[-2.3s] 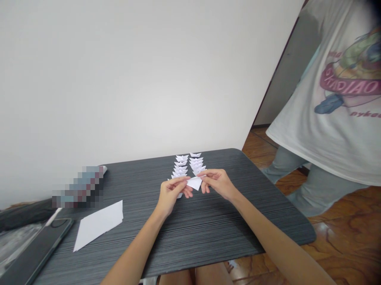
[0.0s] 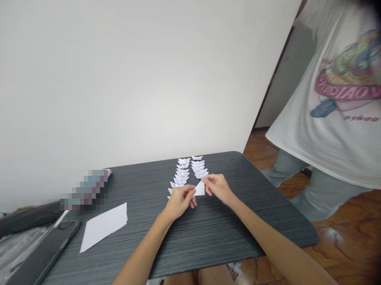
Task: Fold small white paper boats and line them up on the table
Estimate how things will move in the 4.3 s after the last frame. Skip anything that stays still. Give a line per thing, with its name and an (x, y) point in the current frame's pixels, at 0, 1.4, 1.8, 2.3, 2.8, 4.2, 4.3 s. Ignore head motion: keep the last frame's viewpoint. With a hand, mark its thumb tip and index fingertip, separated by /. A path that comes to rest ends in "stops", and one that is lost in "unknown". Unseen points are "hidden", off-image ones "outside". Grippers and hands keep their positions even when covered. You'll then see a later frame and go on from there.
small folded white paper: (200, 188) (194, 183) (194, 183) (195, 183) (199, 176) (198, 180) (198, 181)
left hand: (196, 191)/(199, 193) (193, 184)/(194, 181) (193, 184)/(194, 181) (194, 186)/(195, 182) (194, 186)/(195, 181) (191, 182)/(191, 182) (191, 182)/(191, 181)
right hand: (201, 178)/(201, 185) (202, 184)/(195, 182) (198, 187)/(193, 182) (199, 185)/(194, 183) (198, 183)/(198, 179) (205, 174)/(198, 174) (205, 174)/(199, 172)

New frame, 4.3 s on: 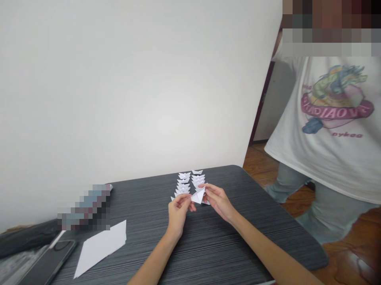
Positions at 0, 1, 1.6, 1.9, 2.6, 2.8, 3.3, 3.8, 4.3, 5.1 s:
right hand: (205, 190)/(200, 187) (203, 198)/(200, 193) (204, 199)/(202, 195) (206, 197)/(204, 195) (209, 198)/(203, 192) (207, 195)/(203, 191) (206, 193)/(206, 193) (206, 194)/(202, 191) (204, 192)/(201, 192) (208, 185)/(201, 192)

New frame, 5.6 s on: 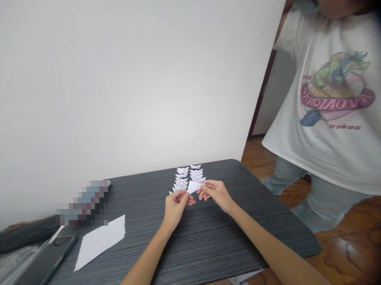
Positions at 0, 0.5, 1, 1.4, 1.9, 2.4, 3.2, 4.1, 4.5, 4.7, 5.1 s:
small folded white paper: (193, 187) (194, 188) (194, 187) (194, 188) (194, 189) (196, 190) (191, 192) (201, 213) (192, 215) (189, 207) (193, 197)
left hand: (191, 193)/(191, 194) (192, 194)/(192, 196) (191, 193)/(192, 196) (192, 194)/(191, 194) (192, 195)/(191, 195) (194, 196)/(192, 196) (195, 196)/(194, 198) (204, 217)/(203, 218) (201, 215)/(198, 221) (197, 207)/(195, 213) (188, 198)/(190, 205)
right hand: (200, 186)/(198, 186) (201, 185)/(203, 182) (202, 186)/(202, 186) (202, 187)/(200, 186) (201, 189)/(198, 191) (202, 184)/(198, 193) (199, 191)/(195, 191) (212, 210)/(209, 215) (201, 215)/(200, 217) (198, 207)/(197, 209) (201, 194)/(201, 197)

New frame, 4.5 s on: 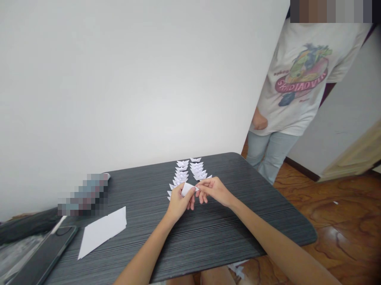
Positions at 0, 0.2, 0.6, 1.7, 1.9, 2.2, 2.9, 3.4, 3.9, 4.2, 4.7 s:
small folded white paper: (189, 188) (186, 183) (190, 174) (197, 176) (197, 176) (200, 175) (201, 176) (201, 178) stops
left hand: (196, 188)/(194, 193) (193, 182)/(192, 188) (184, 174)/(187, 181) (199, 182)/(197, 169) (199, 180)/(197, 170) (203, 180)/(200, 173) (202, 182)/(201, 173) (201, 181)/(201, 174) (203, 181)/(201, 175) (204, 183)/(204, 172) (204, 184)/(205, 174)
right hand: (197, 187)/(196, 190) (194, 182)/(193, 185) (197, 171)/(197, 174) (206, 172)/(203, 175) (203, 178)/(198, 170) (201, 179)/(197, 170) (202, 179)/(195, 172) (203, 178)/(197, 178) (204, 177)/(202, 182) stops

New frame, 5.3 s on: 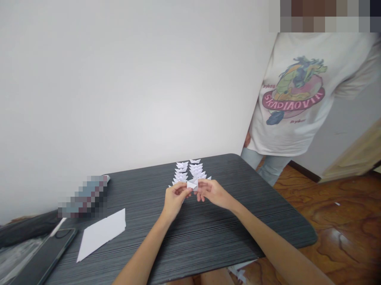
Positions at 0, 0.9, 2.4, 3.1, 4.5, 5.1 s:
right hand: (196, 190)/(194, 192) (196, 186)/(193, 185) (196, 191)/(191, 181) (196, 193)/(191, 189) (196, 188)/(193, 184) (197, 189)/(193, 188)

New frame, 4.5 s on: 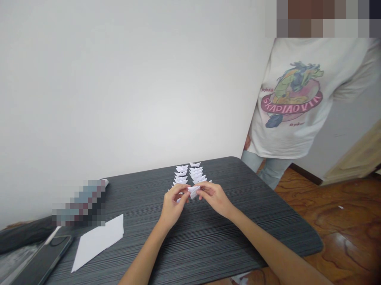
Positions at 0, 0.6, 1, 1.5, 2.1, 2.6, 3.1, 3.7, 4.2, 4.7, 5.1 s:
small folded white paper: (193, 191) (194, 194) (190, 193) (189, 189) (187, 188) (186, 186) (186, 186) (191, 188) (191, 188) (190, 186) (187, 186)
left hand: (190, 193)/(192, 189) (191, 193)/(190, 192) (185, 191)/(187, 191) (190, 192)/(191, 193) (189, 188)/(190, 196) (187, 188)/(188, 196) (189, 189)/(189, 196) (188, 191)/(193, 188) (192, 191)/(193, 196) (188, 187)/(190, 192) (184, 189)/(188, 190)
right hand: (197, 192)/(193, 188) (197, 193)/(193, 192) (193, 191)/(190, 191) (189, 186)/(186, 186) (188, 185)/(185, 183) (187, 187)/(191, 191) (186, 189)/(192, 192) (189, 183)/(188, 184) (189, 184)/(187, 186) (188, 183)/(190, 183) (188, 188)/(185, 184)

